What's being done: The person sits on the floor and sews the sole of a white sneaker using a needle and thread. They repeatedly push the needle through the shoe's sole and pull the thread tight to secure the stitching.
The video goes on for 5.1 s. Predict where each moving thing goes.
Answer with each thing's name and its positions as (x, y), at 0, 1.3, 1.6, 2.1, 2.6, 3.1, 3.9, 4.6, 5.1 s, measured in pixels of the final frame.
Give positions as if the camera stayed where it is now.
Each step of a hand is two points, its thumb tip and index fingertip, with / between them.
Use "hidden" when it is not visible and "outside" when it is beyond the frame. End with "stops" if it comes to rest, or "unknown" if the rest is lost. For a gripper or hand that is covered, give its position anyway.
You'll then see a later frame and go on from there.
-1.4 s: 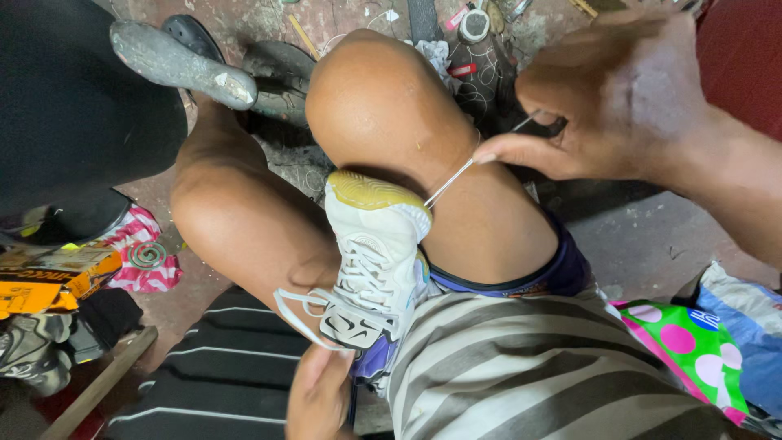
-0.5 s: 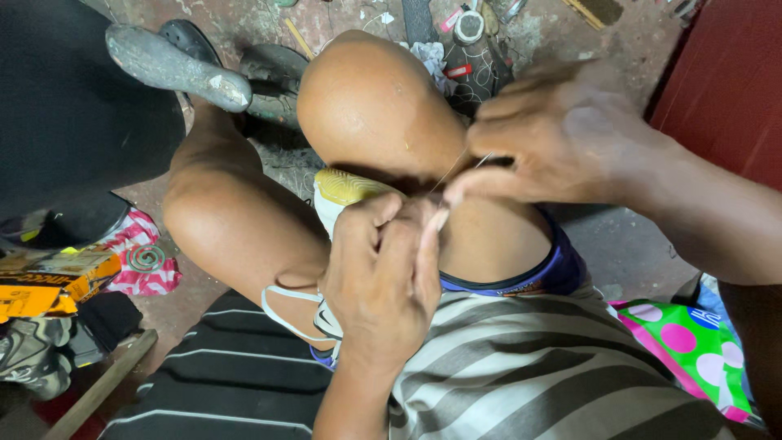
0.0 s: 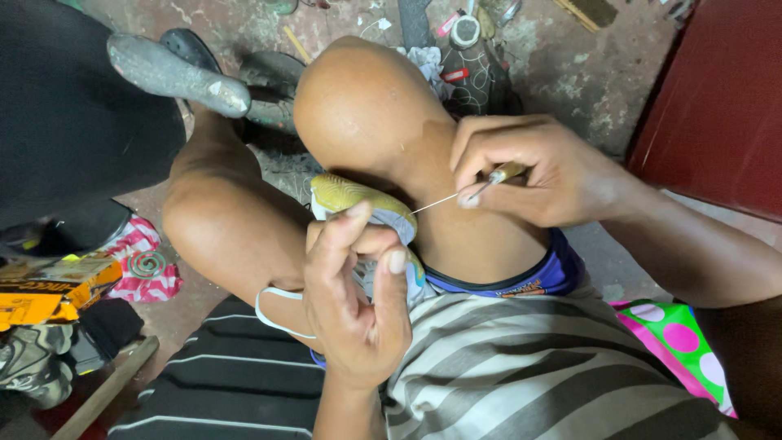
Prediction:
white sneaker with yellow sole: (367, 226) (357, 234) (363, 236) (362, 242) (360, 237) (386, 237) (401, 233) (403, 239) (414, 242)
wooden-handled sewing awl: (501, 175) (615, 231) (486, 237) (489, 237) (492, 237) (457, 174) (469, 166) (475, 182) (485, 181)
white sewing thread: (435, 203) (485, 228) (459, 256) (557, 107) (463, 180) (457, 218) (473, 176) (466, 191) (470, 229)
left hand: (395, 246)/(358, 209) (461, 244)/(407, 189) (485, 249)/(443, 192) (483, 256)/(436, 196) (425, 280)/(408, 248) (376, 357)/(335, 335) (359, 365)/(372, 397) (351, 372)/(342, 372) (396, 395)/(386, 404)
right hand: (461, 207)/(468, 195) (539, 277)/(525, 244) (469, 256)/(452, 221) (620, 107)/(610, 93) (494, 237)/(489, 208) (418, 226)/(407, 151) (428, 193)/(424, 144) (431, 209)/(425, 156) (442, 213)/(441, 156)

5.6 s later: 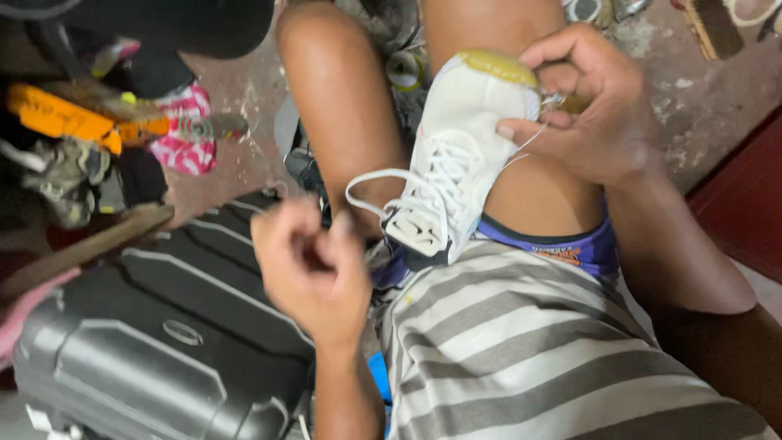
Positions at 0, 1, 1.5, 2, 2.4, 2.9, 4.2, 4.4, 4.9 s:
white sneaker with yellow sole: (462, 153) (427, 168) (442, 150) (440, 160) (447, 154) (434, 157) (420, 174) (417, 176) (421, 158)
wooden-handled sewing awl: (562, 101) (543, 98) (549, 92) (551, 100) (560, 88) (538, 99) (611, 37) (600, 34) (443, 161)
white sewing thread: (528, 143) (487, 146) (505, 140) (507, 144) (519, 141) (505, 152) (535, 136) (534, 155) (477, 79)
left hand: (341, 217)/(315, 210) (383, 239)/(377, 256) (343, 266)/(336, 263) (411, 231)/(415, 227) (424, 242)/(419, 248) (396, 214)/(409, 223) (404, 233)/(400, 212) (403, 232)/(402, 218) (411, 235)/(419, 229)
right hand: (509, 120)/(529, 64) (477, 138)/(503, 77) (482, 133)/(505, 65) (482, 139)/(507, 72) (489, 135)/(516, 60) (480, 149)/(502, 41) (570, 54)/(575, 71) (567, 54)/(570, 82) (420, 145)/(448, 137)

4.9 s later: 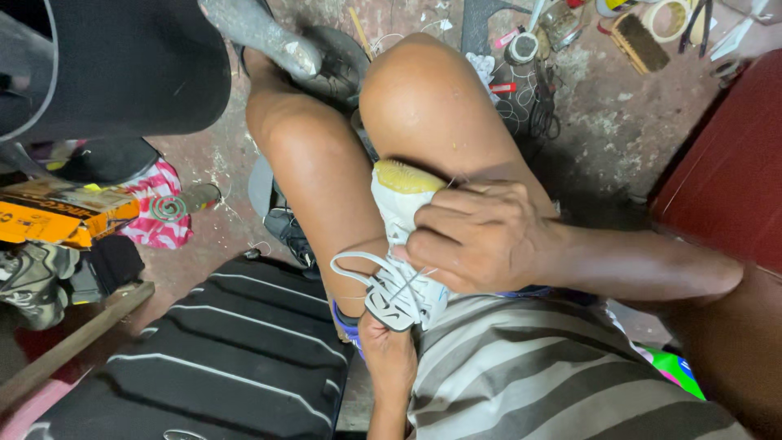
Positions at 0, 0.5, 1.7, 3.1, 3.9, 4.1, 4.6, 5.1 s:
white sneaker with yellow sole: (403, 238) (414, 229) (436, 235) (444, 228) (433, 230) (433, 230) (444, 195) (467, 184)
wooden-handled sewing awl: (428, 271) (429, 241) (529, 228) (512, 184) (527, 174) (539, 185) (566, 183) (585, 201)
white sewing thread: (446, 186) (444, 156) (580, 141) (519, 197) (500, 198) (517, 202) (399, 296) (326, 298)
left hand: (406, 304)/(413, 296) (406, 308)/(414, 316) (491, 241)/(405, 150) (482, 207)/(426, 134) (295, 254)/(277, 224) (308, 309)/(291, 282) (375, 330)/(372, 326) (279, 329)/(260, 318)
right hand: (402, 256)/(429, 248) (405, 211)/(439, 212) (525, 229)/(504, 211) (550, 198)/(510, 180) (520, 202)/(506, 161) (490, 327)/(475, 261) (405, 274)/(404, 250) (427, 248)/(430, 231)

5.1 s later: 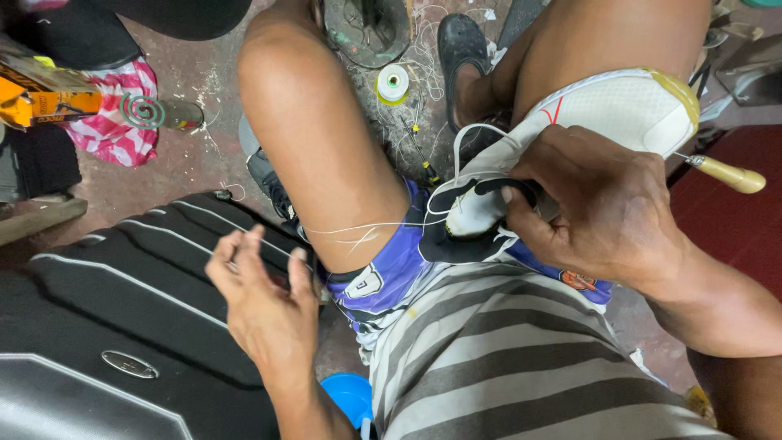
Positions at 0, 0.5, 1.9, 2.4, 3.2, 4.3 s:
white sneaker with yellow sole: (568, 141) (574, 137) (509, 210) (496, 238) (466, 183) hidden
wooden-handled sewing awl: (721, 172) (712, 177) (729, 234) (715, 280) (678, 176) (625, 146)
white sewing thread: (360, 232) (344, 232) (583, 177) (575, 190) (570, 207) hidden
left hand: (295, 255)/(277, 237) (452, 225)/(452, 217) (468, 228)/(464, 225) (470, 210)/(474, 196) (437, 212)/(451, 190) unknown
right hand: (513, 195)/(524, 176) (511, 191)/(524, 173) (492, 286)/(501, 272) (487, 304)/(491, 284) (687, 188)/(697, 147) (682, 173)/(659, 150)

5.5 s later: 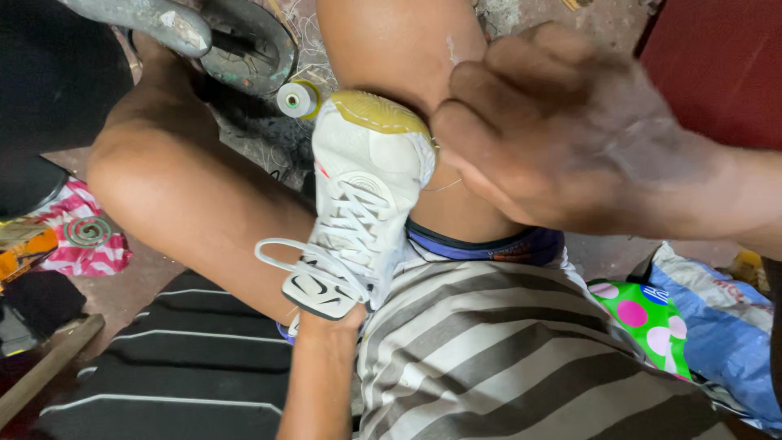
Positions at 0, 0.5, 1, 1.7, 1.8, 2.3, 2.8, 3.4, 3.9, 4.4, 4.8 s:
white sneaker with yellow sole: hidden (353, 215) (361, 228) (358, 151) (397, 182) (378, 210) (376, 189) (365, 204) (369, 217) stops
wooden-handled sewing awl: hidden (439, 121) (521, 49) (508, 86) (505, 96) (503, 137) (506, 71) (486, 108) (478, 117) (474, 107) (471, 97)
white sewing thread: hidden (448, 178) (453, 166) (442, 174) (427, 176) (449, 182) (481, 117) (460, 125) (443, 150) (439, 160) (304, 337)
right hand: (480, 149)/(472, 126) (436, 148)/(475, 93) (485, 116)/(566, 39) (473, 160)/(530, 87) (477, 166)/(527, 96) (519, 153)/(534, 145) (542, 76)/(525, 84) (535, 106)/(511, 103) (502, 127)/(494, 146) (498, 70)/(468, 50) (370, 178)/(339, 99)

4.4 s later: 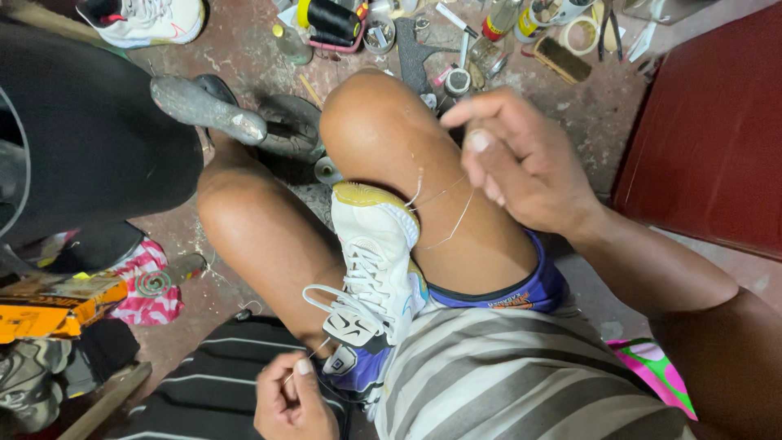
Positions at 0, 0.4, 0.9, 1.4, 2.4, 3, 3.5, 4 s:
white sneaker with yellow sole: (373, 259) (368, 255) (382, 227) (384, 222) (382, 246) (381, 245) (391, 240) (408, 237)
wooden-handled sewing awl: (450, 173) (446, 167) (439, 158) (442, 150) (427, 233) (421, 251) (430, 240) (449, 224)
white sewing thread: (440, 214) (316, 373) (473, 208) (473, 175) stops
left hand: (300, 359)/(298, 362) (300, 380)/(310, 416) (322, 356)/(297, 334) (303, 357)/(286, 353) (420, 259)/(338, 166) (425, 271)/(346, 180) (432, 257)/(355, 169) (438, 237)/(382, 161)
right hand: (462, 148)/(442, 134) (370, 227)/(347, 169) (392, 191)/(388, 141) (393, 192)/(389, 139) (460, 232)/(435, 213) (454, 249)/(421, 238) (479, 241)/(437, 230) (491, 235)/(473, 219)

